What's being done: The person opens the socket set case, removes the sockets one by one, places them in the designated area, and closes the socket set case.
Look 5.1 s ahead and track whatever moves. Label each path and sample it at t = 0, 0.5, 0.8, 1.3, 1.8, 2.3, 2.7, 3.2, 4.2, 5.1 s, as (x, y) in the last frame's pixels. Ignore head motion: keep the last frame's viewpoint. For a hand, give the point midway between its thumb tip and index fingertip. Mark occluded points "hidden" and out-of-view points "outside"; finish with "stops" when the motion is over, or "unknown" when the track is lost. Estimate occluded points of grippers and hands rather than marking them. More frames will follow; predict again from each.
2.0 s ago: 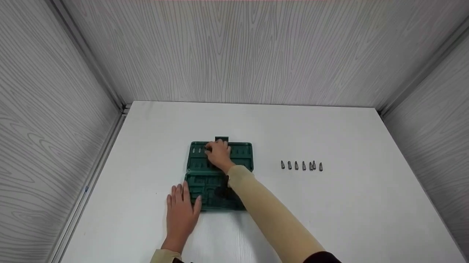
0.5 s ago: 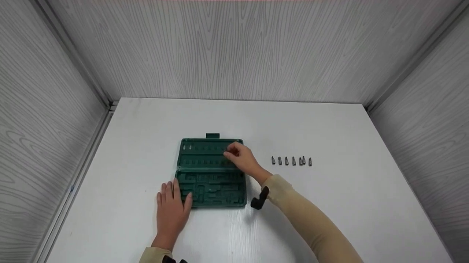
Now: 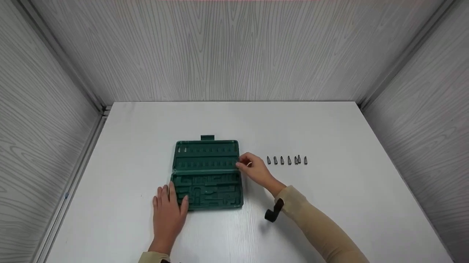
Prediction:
small metal bit socket: (238, 162) (263, 166) (279, 168) (306, 166) (317, 164) (314, 161) stops
right hand: (234, 159) (258, 165) (273, 166) (301, 164) (312, 162) (310, 159) (309, 158) (311, 157) (279, 160) (230, 159)

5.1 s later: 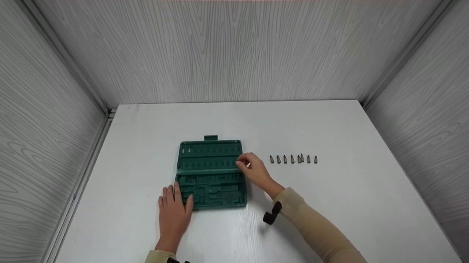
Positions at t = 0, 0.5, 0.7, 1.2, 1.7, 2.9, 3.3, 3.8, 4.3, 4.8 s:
small metal bit socket: (189, 150) (189, 150) (189, 150) (189, 150) (189, 150) (190, 147) (191, 144) (201, 148) (222, 156) (243, 166)
right hand: (233, 158) (209, 156) (201, 154) (190, 145) (188, 144) (186, 145) (187, 143) (197, 146) (217, 154) (239, 163)

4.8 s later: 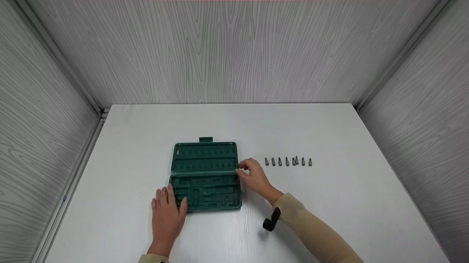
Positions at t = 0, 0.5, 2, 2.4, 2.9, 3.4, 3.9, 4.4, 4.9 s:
small metal bit socket: (237, 168) (274, 174) (318, 163) stops
right hand: (234, 165) (269, 172) (315, 161) (313, 159) (314, 158) (317, 157) (299, 159) (276, 163) (255, 165)

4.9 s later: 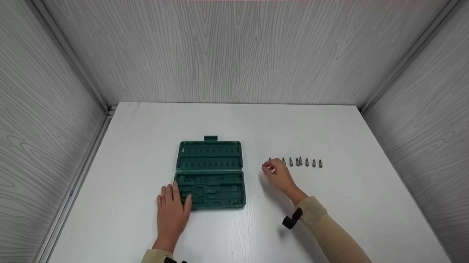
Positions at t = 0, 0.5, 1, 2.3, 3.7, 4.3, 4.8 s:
small metal bit socket: (183, 150) (183, 150) (183, 150) (183, 150) (184, 149) (187, 144) (200, 149)
right hand: (259, 164) (237, 163) (215, 162) (182, 145) (180, 145) (184, 142) (197, 147)

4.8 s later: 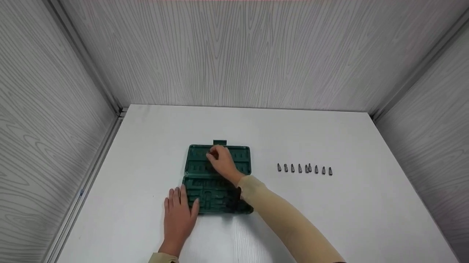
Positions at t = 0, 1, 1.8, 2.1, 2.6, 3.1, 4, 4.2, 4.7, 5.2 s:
small metal bit socket: (209, 153) (248, 165) (295, 179) (317, 180) (341, 175) stops
right hand: (205, 150) (244, 162) (290, 176) (311, 177) (335, 171) (338, 171) (337, 169) (337, 169) (338, 170) (324, 170)

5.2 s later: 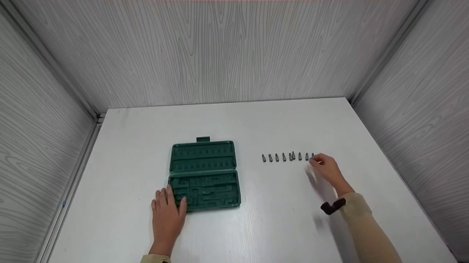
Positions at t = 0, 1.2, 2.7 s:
right hand: (306, 156) (240, 144) (230, 138)

